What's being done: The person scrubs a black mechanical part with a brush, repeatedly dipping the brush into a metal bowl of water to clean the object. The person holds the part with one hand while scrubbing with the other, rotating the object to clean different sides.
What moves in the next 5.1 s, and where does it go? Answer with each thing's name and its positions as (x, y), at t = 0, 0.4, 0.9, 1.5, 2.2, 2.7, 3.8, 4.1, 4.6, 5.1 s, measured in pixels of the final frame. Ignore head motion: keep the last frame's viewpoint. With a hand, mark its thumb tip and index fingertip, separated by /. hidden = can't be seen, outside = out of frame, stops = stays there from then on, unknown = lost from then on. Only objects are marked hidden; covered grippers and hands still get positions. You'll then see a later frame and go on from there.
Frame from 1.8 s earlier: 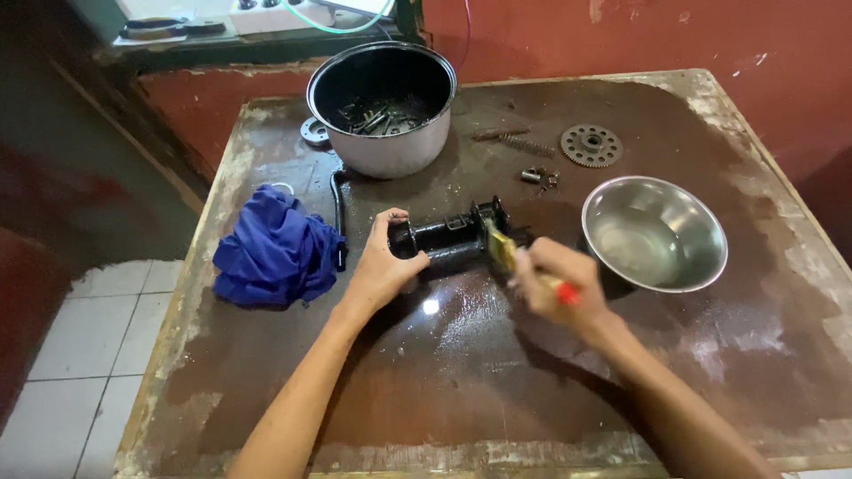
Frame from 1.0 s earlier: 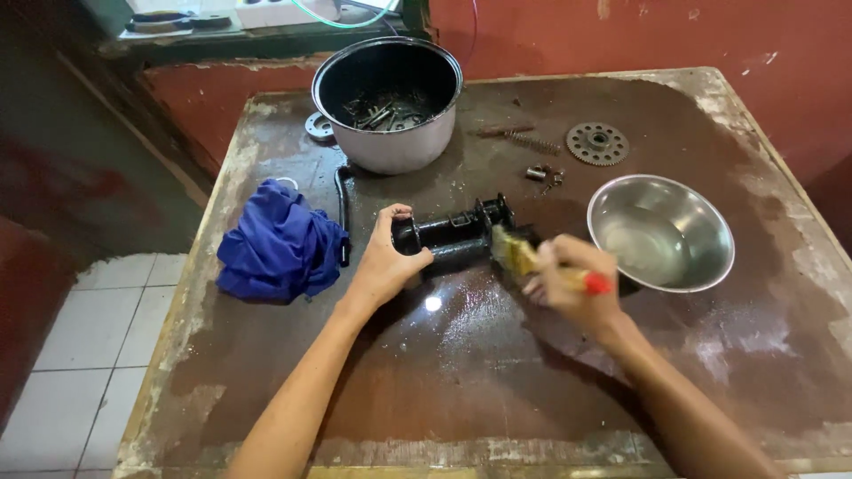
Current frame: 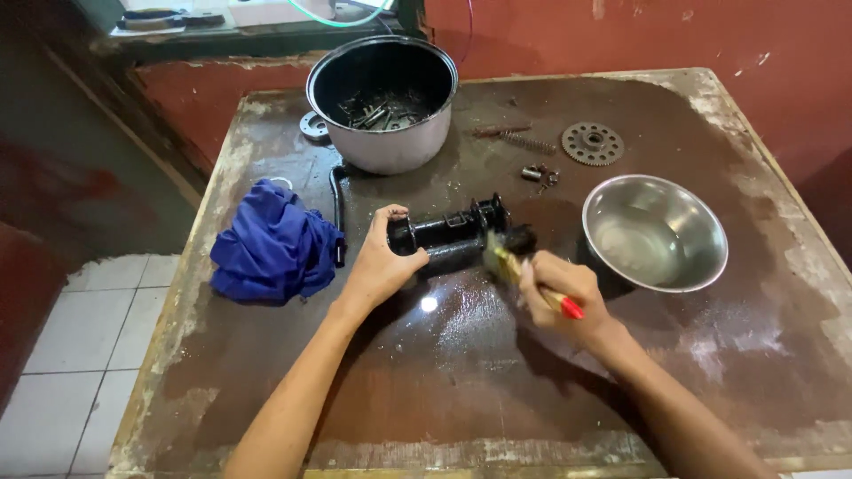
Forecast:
paintbrush with red-tipped wooden handle: (530, 278) (539, 271) (538, 271) (554, 263) (702, 207) (531, 260) (516, 271) (520, 271) (543, 262) (557, 256)
right hand: (534, 258)/(539, 281) (535, 260)/(538, 280) (538, 254)/(543, 279) (563, 240)/(567, 257) (711, 181)/(726, 203) (527, 255)/(535, 281) (518, 261)/(519, 279) (525, 261)/(527, 281) (554, 245)/(548, 272) (543, 248)/(537, 270)

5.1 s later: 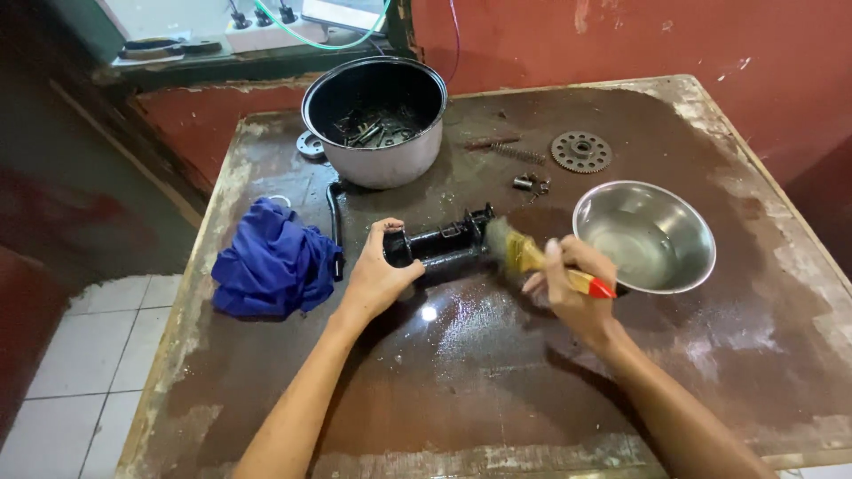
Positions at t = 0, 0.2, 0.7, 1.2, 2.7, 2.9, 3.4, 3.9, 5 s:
paintbrush with red-tipped wooden handle: (547, 262) (517, 277) (534, 264) (538, 268) (515, 285) (521, 272) (533, 266) (545, 262) (516, 247)
right hand: (533, 254)/(528, 276) (507, 275)/(519, 293) (538, 254)/(537, 276) (541, 252)/(540, 276) (507, 281)/(515, 296) (529, 260)/(527, 280) (541, 256)/(535, 274) (544, 251)/(538, 274) (512, 238)/(516, 260)

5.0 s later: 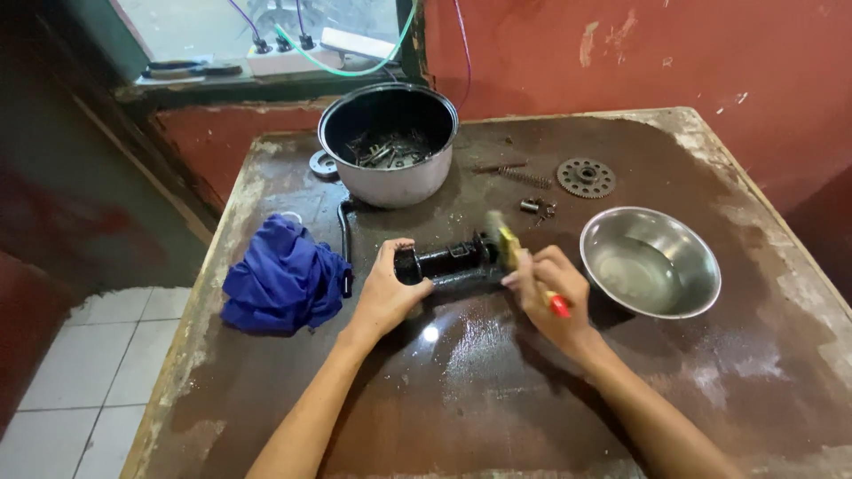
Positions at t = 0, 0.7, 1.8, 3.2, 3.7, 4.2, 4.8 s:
paintbrush with red-tipped wooden handle: (526, 267) (524, 280) (528, 291) (507, 304) (526, 297) (508, 308) (500, 304)
right hand: (522, 258)/(525, 280) (512, 269)/(516, 288) (533, 280)/(540, 297) (508, 300)/(515, 317) (514, 303)/(518, 318) (496, 309)/(506, 319) (491, 316)/(499, 321)

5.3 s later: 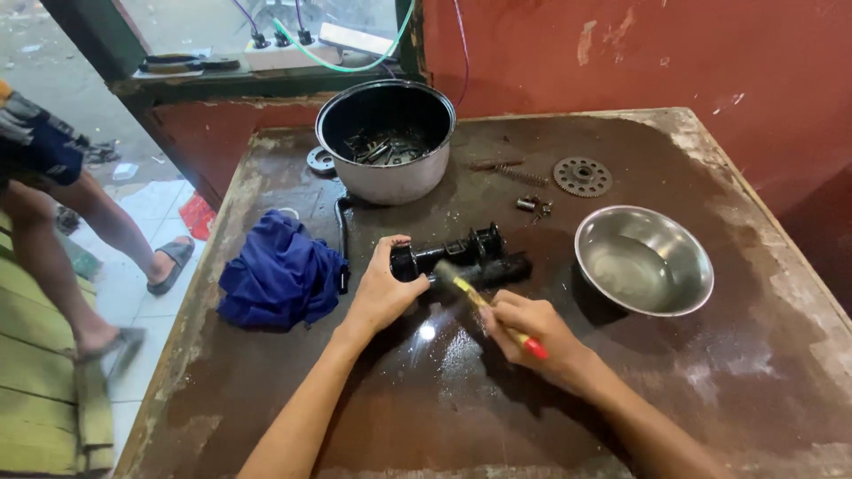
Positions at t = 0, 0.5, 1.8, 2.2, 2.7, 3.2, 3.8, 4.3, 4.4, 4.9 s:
paintbrush with red-tipped wooden handle: (490, 310) (518, 284) (526, 286) (481, 303) (471, 308) (501, 291) stops
left hand: (424, 277)/(405, 239) (424, 279)/(405, 240) (422, 277)/(404, 239) (423, 283)/(404, 239) (427, 303)/(408, 238) (422, 306)/(412, 237) (424, 305)/(409, 236) (429, 302)/(409, 237) stops
right hand: (488, 317)/(492, 320) (527, 277)/(521, 293) (536, 286)/(530, 300) (478, 301)/(481, 306) (474, 302)/(481, 310) (494, 290)/(500, 305) (495, 287)/(501, 301) (484, 300)/(480, 308) (497, 288)/(498, 299) (481, 292)/(482, 301)

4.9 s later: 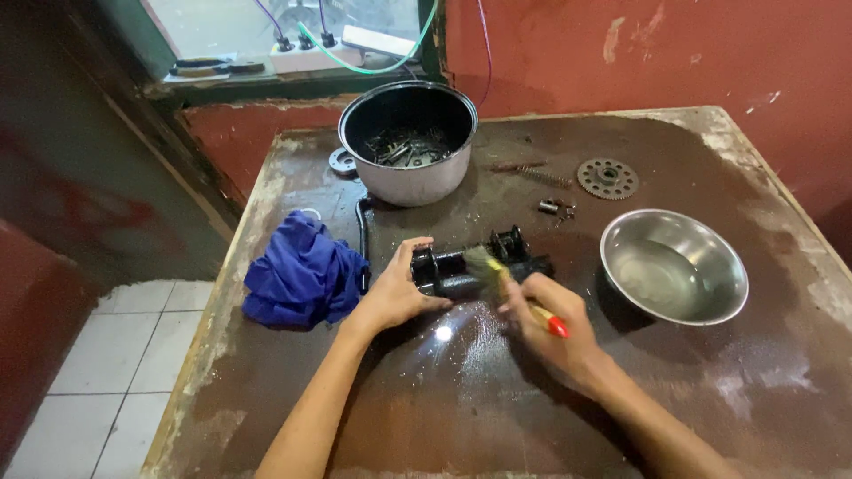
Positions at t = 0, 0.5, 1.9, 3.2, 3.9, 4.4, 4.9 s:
paintbrush with red-tipped wooden handle: (516, 291) (503, 315) (493, 306) (506, 286) (504, 288) (510, 308) (735, 247)
right hand: (501, 297)/(503, 305) (504, 312)/(509, 322) (494, 306)/(495, 307) (499, 300)/(502, 290) (508, 291)/(505, 283) (504, 318)/(507, 310) (762, 216)/(756, 240)

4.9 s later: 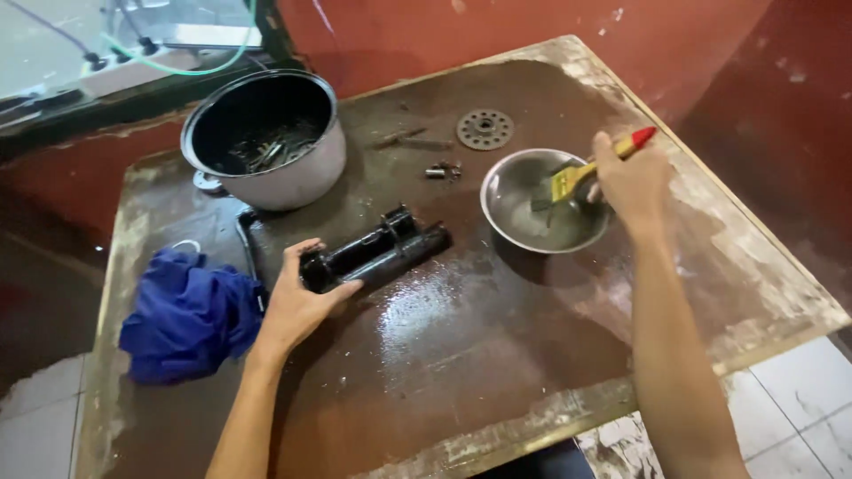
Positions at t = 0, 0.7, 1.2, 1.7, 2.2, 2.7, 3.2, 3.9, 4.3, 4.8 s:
paintbrush with red-tipped wooden handle: (592, 168) (445, 234) (438, 246) (390, 284) (391, 292) (410, 264) (392, 280) (411, 267) (402, 281) (415, 258)
left hand: (355, 286)/(316, 242) (348, 278)/(311, 241) (357, 293)/(311, 241) (357, 292)/(312, 239) (358, 298)/(314, 241) (359, 298)/(315, 242) (359, 296)/(315, 241) (353, 292)/(312, 239) (344, 285)/(313, 240) (339, 270)/(312, 241)
right hand: (606, 133)/(607, 157) (440, 231)/(446, 238) (427, 243)/(435, 257) (391, 287)/(393, 290) (392, 291)/(392, 292) (403, 271)/(407, 276) (394, 285)/(395, 283) (400, 274)/(404, 278) (398, 287)/(401, 285) (410, 270)/(410, 270)

